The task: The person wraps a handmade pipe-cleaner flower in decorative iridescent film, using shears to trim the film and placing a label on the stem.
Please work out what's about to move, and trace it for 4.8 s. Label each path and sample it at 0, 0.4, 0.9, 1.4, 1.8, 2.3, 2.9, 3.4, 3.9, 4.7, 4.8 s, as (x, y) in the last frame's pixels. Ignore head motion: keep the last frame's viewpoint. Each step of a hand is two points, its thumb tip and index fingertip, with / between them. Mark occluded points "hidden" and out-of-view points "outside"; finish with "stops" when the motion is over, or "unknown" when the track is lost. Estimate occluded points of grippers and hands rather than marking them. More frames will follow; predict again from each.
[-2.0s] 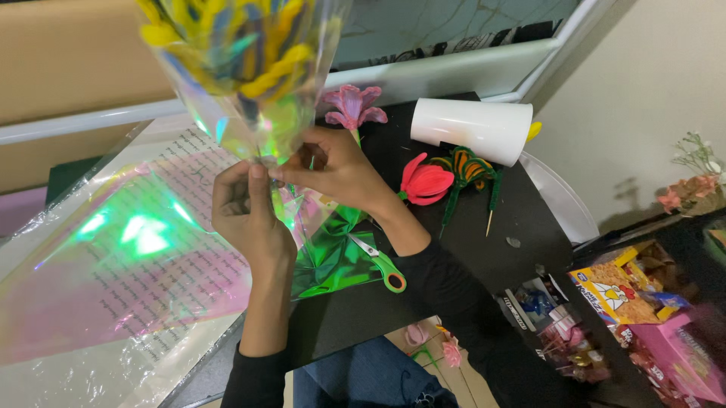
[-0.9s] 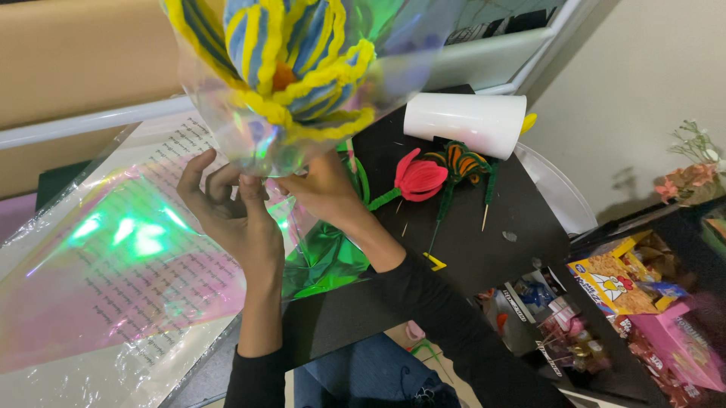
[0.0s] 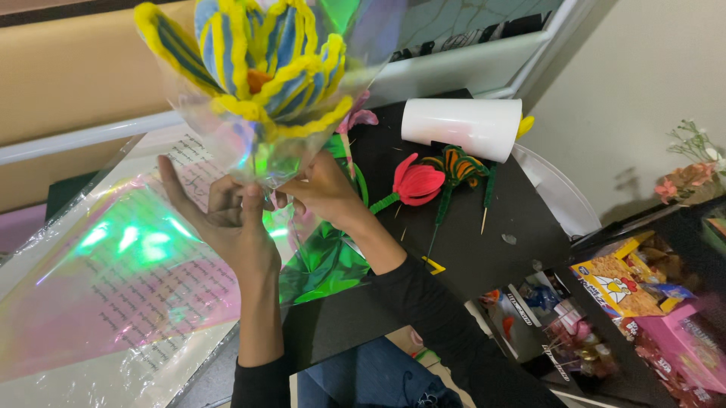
yellow and blue pipe-cleaner flower in iridescent film: (263, 82) (292, 92) (336, 98) (358, 101) (366, 105) (337, 106) (300, 107) (302, 100) (295, 106) (297, 110) (290, 113)
left hand: (259, 183)/(173, 172) (266, 187)/(204, 159) (294, 190)/(245, 170) (298, 193)/(245, 178) (310, 197)/(290, 186) (305, 199)/(287, 197) (297, 189)/(289, 196) (329, 200)/(317, 188) (316, 196)/(316, 197) (315, 204)/(324, 207) (314, 205)/(326, 208)
right hand: (283, 193)/(272, 176) (295, 192)/(279, 178) (297, 185)/(293, 178) (303, 190)/(307, 185) (310, 191)/(318, 188) (303, 197)/(310, 189) (316, 219)/(317, 208) (329, 197)/(317, 192) (322, 207)/(311, 205) (331, 210)/(321, 206) (332, 210)/(322, 204)

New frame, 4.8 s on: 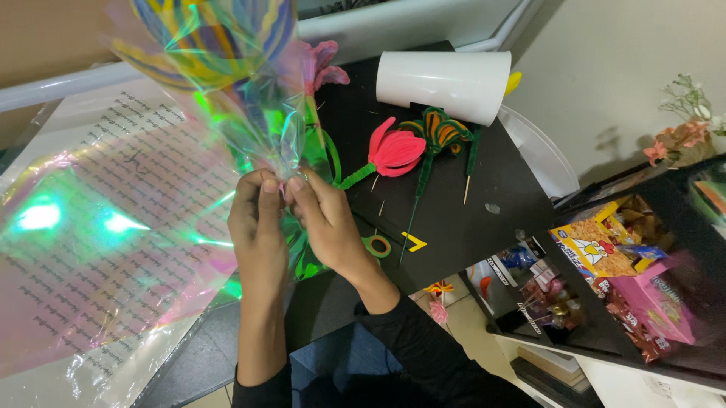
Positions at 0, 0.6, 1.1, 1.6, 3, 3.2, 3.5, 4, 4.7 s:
yellow and blue pipe-cleaner flower in iridescent film: (233, 70) (210, 72) (203, 82) (170, 88) (146, 112) (126, 123) (115, 152) (106, 156) (150, 146)
left hand: (273, 188)/(288, 191) (267, 192)/(278, 193) (269, 193)/(278, 194) (265, 199)/(268, 197) (248, 256)/(256, 228) (244, 244)/(240, 235) (279, 256)/(262, 267) (267, 265)/(266, 272) (276, 275)/(278, 276)
right hand: (297, 191)/(286, 184) (285, 204)/(275, 193) (284, 189)/(275, 176) (277, 201)/(271, 184) (277, 205)/(267, 206) (271, 229)/(259, 231) (286, 255)/(273, 246) (284, 267)/(283, 253) (303, 265)/(310, 293)

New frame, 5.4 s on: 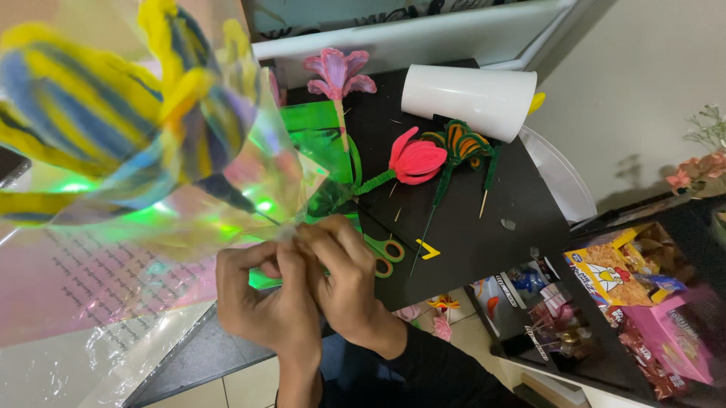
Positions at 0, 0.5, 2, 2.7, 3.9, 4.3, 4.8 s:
yellow and blue pipe-cleaner flower in iridescent film: (153, 136) (171, 152) (179, 158) (149, 178) (200, 128) (212, 118) (221, 118)
left hand: (275, 249)/(281, 256) (280, 256)/(279, 274) (298, 274)/(288, 275) (273, 258)/(277, 285) (304, 245)/(300, 250) (295, 244)/(293, 245) (260, 234)/(275, 244)
right hand: (300, 247)/(299, 236) (308, 250)/(310, 259) (320, 255)/(324, 274) (293, 244)/(296, 253) (304, 238)/(297, 262) (304, 247)/(307, 282) (309, 255)/(302, 216)

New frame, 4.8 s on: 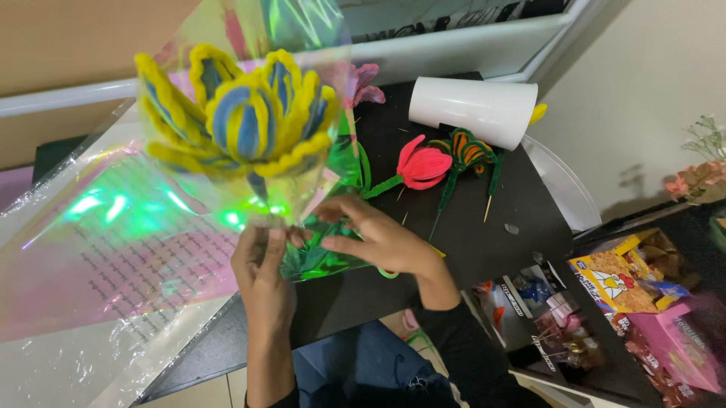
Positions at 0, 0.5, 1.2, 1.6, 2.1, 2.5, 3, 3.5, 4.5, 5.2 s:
yellow and blue pipe-cleaner flower in iridescent film: (247, 125) (221, 93) (294, 130) (314, 121) (255, 97) (266, 99) (248, 90) (255, 97) (242, 118) (284, 150)
left hand: (279, 230)/(292, 239) (259, 203)/(266, 208) (294, 210)/(299, 202) (291, 205)/(299, 220) (280, 203)/(287, 201) (283, 202)/(289, 198) (263, 200)/(268, 199) (266, 202)/(273, 197) (264, 204)/(269, 192) (267, 203)/(257, 185)
right hand: (322, 250)/(316, 215) (369, 81)/(332, 92) outside outside (245, 178)/(267, 136) (280, 158)/(307, 176) (303, 201)/(299, 186) (295, 183)/(313, 164) (228, 215)/(238, 225) (375, 178)/(373, 156)

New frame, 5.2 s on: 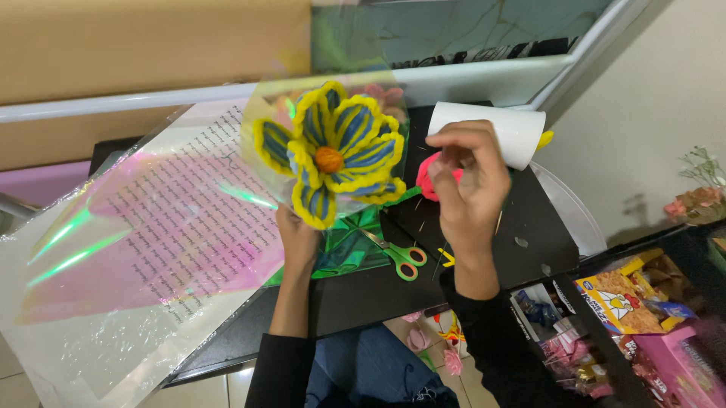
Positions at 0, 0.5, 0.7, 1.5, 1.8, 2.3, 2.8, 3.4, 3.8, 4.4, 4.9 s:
yellow and blue pipe-cleaner flower in iridescent film: (328, 153) (342, 179) (320, 173) (213, 125) (222, 127) (237, 109) (281, 69) (305, 94) (305, 93) (359, 134) (331, 202)
left hand: (311, 197)/(300, 182) (322, 195)/(303, 177) (328, 192)/(304, 174) (310, 175)/(291, 165) (322, 169)/(281, 146) (327, 167)/(285, 138) (313, 169)/(319, 153) (317, 185)/(325, 174) (312, 196)/(314, 186) (277, 208)/(281, 194) (225, 220)/(239, 221)
right hand: (419, 168)/(417, 151) (390, 175)/(387, 165) (370, 180)/(368, 172) (321, 204)/(320, 215) (321, 202)/(322, 203) (322, 201)/(320, 213) (313, 219)/(311, 218) (322, 191)/(312, 164) (367, 156)/(369, 100) (493, 131)/(491, 134) (465, 190)/(455, 192)

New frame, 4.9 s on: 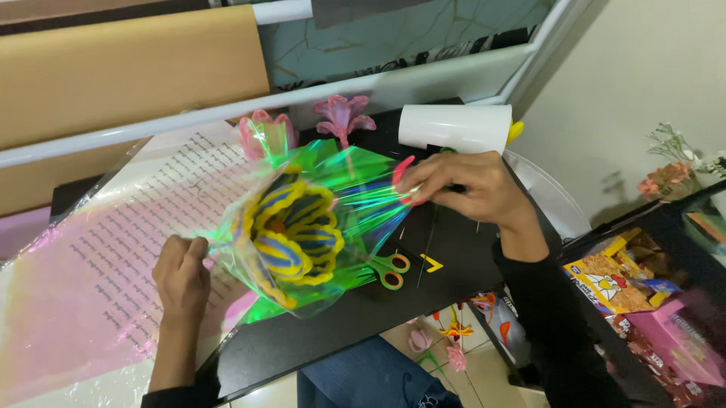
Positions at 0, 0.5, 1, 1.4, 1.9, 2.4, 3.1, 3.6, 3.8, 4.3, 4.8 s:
yellow and blue pipe-cleaner flower in iridescent film: (295, 227) (305, 254) (311, 256) (307, 254) (287, 239) (205, 135) (202, 118) (206, 132) (208, 186) (202, 184) (191, 190)
left hand: (193, 255)/(208, 254) (188, 286)/(206, 266) (191, 283)/(214, 273) (208, 275)/(223, 271) (185, 274)/(200, 267) (184, 228)/(193, 223) (241, 211)/(205, 208) (261, 222)/(197, 207) (281, 250)/(233, 211) (268, 269)/(219, 222) (250, 254)/(57, 252)
right hand: (423, 205)/(414, 207) (417, 192)/(395, 166) (374, 204)/(369, 204) (320, 213)/(304, 217) (348, 135)/(330, 129) (250, 256)/(229, 223) (242, 227)/(225, 221) (253, 232)/(236, 234) (275, 268)/(265, 274) (274, 278)/(273, 291) (265, 290)/(280, 296)

